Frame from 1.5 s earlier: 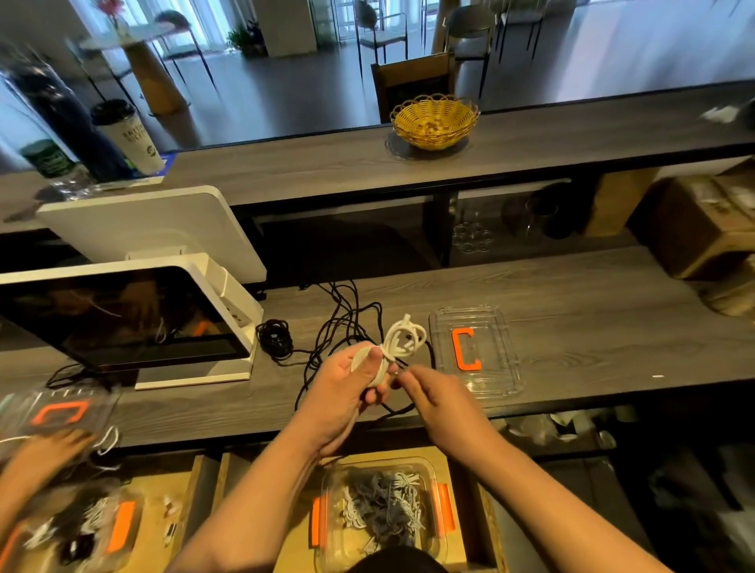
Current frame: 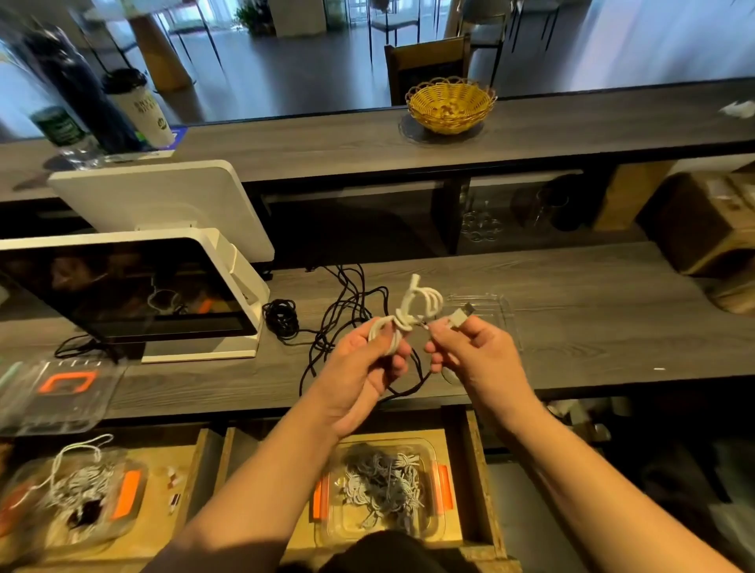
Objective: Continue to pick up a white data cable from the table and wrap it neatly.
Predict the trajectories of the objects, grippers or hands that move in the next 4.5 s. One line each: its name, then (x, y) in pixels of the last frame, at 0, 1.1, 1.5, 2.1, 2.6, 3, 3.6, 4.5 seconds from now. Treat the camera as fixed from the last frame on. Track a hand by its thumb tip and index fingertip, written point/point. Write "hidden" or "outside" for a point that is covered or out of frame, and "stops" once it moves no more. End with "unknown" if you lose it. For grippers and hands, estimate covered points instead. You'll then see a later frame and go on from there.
white data cable: (407, 317) (409, 364) (406, 373) (402, 368) (394, 372) (399, 369) (401, 375) (414, 392)
left hand: (398, 334)/(410, 330) (405, 353)/(417, 354) (410, 374)/(420, 358) (403, 362)/(410, 354) (391, 352)/(414, 355) (392, 363)/(404, 351) (408, 376)/(408, 358) (404, 392)/(407, 376)
right hand: (433, 331)/(426, 328) (408, 352)/(401, 325) (413, 357)/(409, 377) (415, 350)/(410, 319) (412, 365)/(384, 337) (403, 372)/(396, 352) (420, 384)/(410, 360) (408, 395)/(416, 389)

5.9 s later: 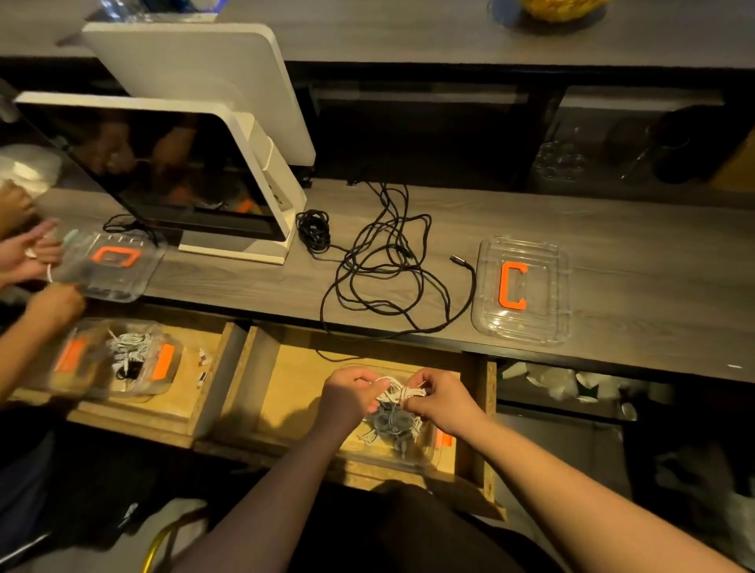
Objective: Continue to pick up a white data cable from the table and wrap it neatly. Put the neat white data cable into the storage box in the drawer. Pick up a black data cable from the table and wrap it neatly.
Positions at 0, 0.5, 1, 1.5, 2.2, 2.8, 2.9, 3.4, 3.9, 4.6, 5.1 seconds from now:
long black data cable: (386, 262) (386, 262) (362, 229) (347, 211) (353, 206) (345, 213) (345, 214) (320, 213) (321, 219) (302, 244) (294, 256)
left hand: (389, 381)/(381, 382) (381, 382)/(380, 385) (396, 339)/(397, 328) (387, 332)/(386, 333) (338, 270)/(346, 275) (391, 282)/(396, 282) (380, 288)/(391, 293) (327, 244)/(326, 268) (344, 229)/(394, 253) (309, 230)/(352, 254) (293, 233)/(348, 263)
right hand: (402, 404)/(406, 391) (419, 394)/(425, 382) (433, 332)/(435, 324) (437, 327)/(432, 319) (457, 267)/(449, 275) (428, 233)/(415, 231) (426, 239)/(434, 221) (389, 248)/(395, 297) (363, 285)/(360, 325) (329, 313)/(333, 352) (323, 330)/(323, 377)

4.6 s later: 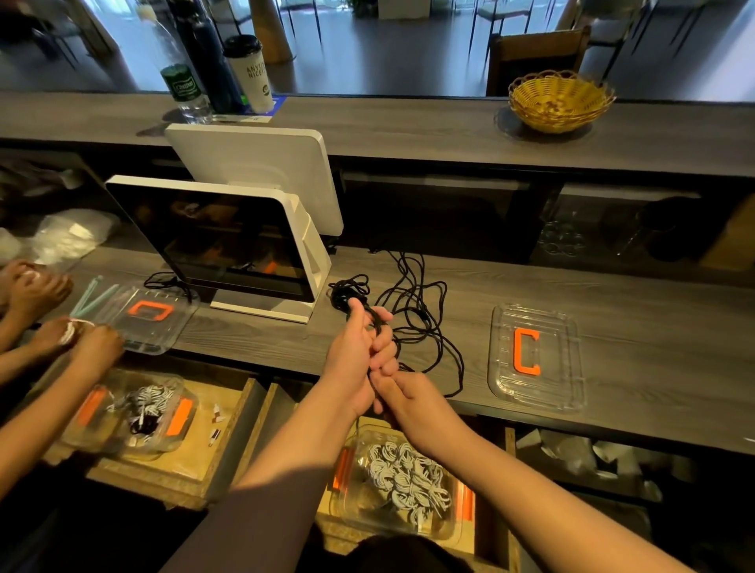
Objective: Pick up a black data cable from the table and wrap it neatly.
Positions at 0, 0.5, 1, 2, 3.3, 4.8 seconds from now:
long black data cable: (405, 321) (403, 327) (395, 324) (383, 308) (394, 315) (399, 301)
left hand: (356, 298)/(393, 320) (341, 300)/(387, 327) (321, 293)/(354, 313) (304, 271)/(336, 291) (391, 319)/(416, 332) (371, 276)/(396, 299)
right hand: (371, 372)/(375, 410) (365, 388)/(363, 433) (354, 394)/(356, 404) (352, 375)/(353, 383) (410, 314)/(410, 327) (339, 336)/(342, 334)

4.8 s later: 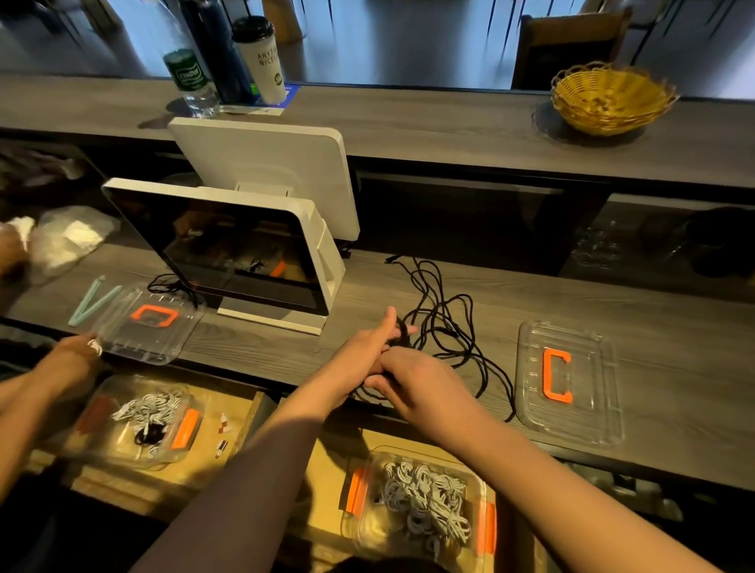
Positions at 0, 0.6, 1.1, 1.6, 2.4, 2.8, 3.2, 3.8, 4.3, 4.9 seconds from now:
long black data cable: (431, 337) (397, 357) (395, 352) (405, 348) (434, 396) (462, 432) (469, 411) (458, 383) (482, 383) (489, 413)
left hand: (398, 307)/(423, 328) (384, 342)/(392, 368) (328, 310)/(365, 309) (317, 295)/(356, 280) (437, 362)/(463, 409) (496, 435)/(496, 479) (465, 388)/(506, 404) (399, 347)/(435, 330) (443, 337)/(467, 334) (506, 342)/(527, 411)
right hand: (363, 380)/(365, 374) (382, 330)/(382, 328) (404, 331)/(396, 340) (406, 373)/(396, 389) (435, 407)/(428, 401) (466, 406)/(491, 402) (508, 384)/(511, 415) (485, 430)/(482, 466) (475, 494)/(483, 511) (515, 408)/(487, 399)

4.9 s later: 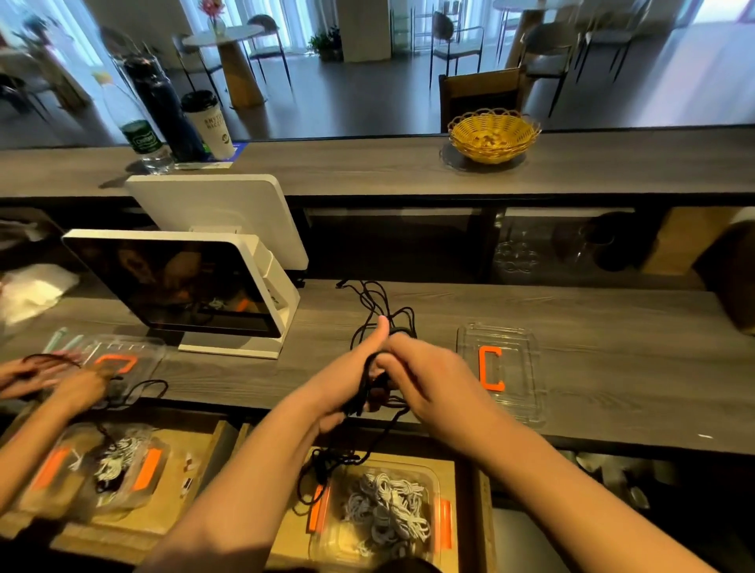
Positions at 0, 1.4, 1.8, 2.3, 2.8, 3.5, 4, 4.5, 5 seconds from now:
long black data cable: (375, 372) (282, 352) (258, 341) (302, 341) (329, 348) (354, 374) (346, 376) (329, 366) (324, 355)
left hand: (388, 317)/(417, 374) (225, 308)/(275, 299) (206, 286)/(260, 276) (282, 296)/(331, 292) (302, 308)/(337, 301) (365, 348)/(401, 390) (347, 352)/(389, 370) (302, 330)/(345, 322) (282, 314)/(315, 306)
right hand: (379, 357)/(369, 360) (304, 384)/(302, 401) (306, 330)/(309, 343) (320, 365)/(316, 384) (335, 411)/(335, 435) (351, 378)/(370, 366) (381, 349)/(374, 354) (364, 374)/(358, 388) (333, 416)/(329, 424)

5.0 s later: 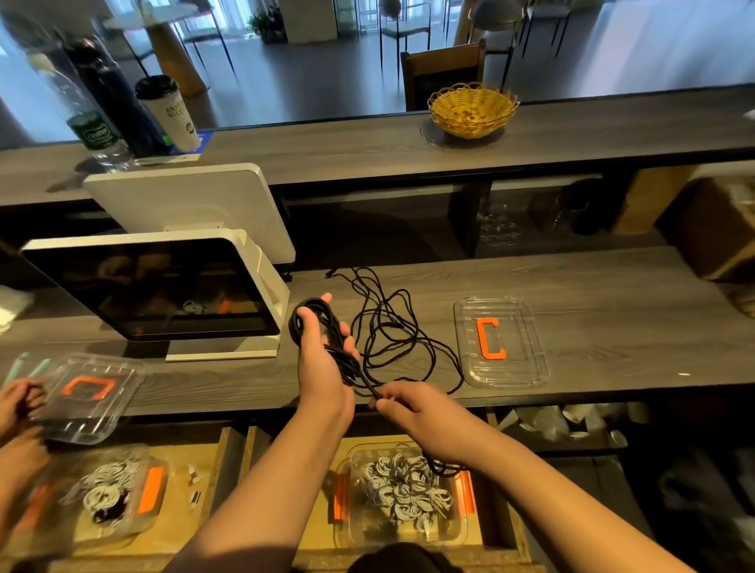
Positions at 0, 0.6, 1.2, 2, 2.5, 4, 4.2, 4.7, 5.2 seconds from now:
long black data cable: (354, 343) (372, 336) (386, 369) (349, 336) (365, 335) (373, 335) (374, 336) (371, 342) (360, 335)
left hand: (306, 306)/(336, 294) (354, 305)/(367, 322) (412, 344)/(431, 383) (298, 300)/(337, 290) (337, 289)/(348, 299) (350, 322)/(346, 318) (320, 320)/(308, 314) (321, 327)/(313, 326) (356, 320)/(360, 318)
right hand: (373, 401)/(368, 410) (379, 401)/(376, 417) (389, 352)/(399, 331) (397, 376)/(394, 371) (415, 374)/(411, 375) (421, 332)/(431, 345) (443, 320)/(447, 345) (437, 326)/(439, 340) (413, 345)/(410, 318)

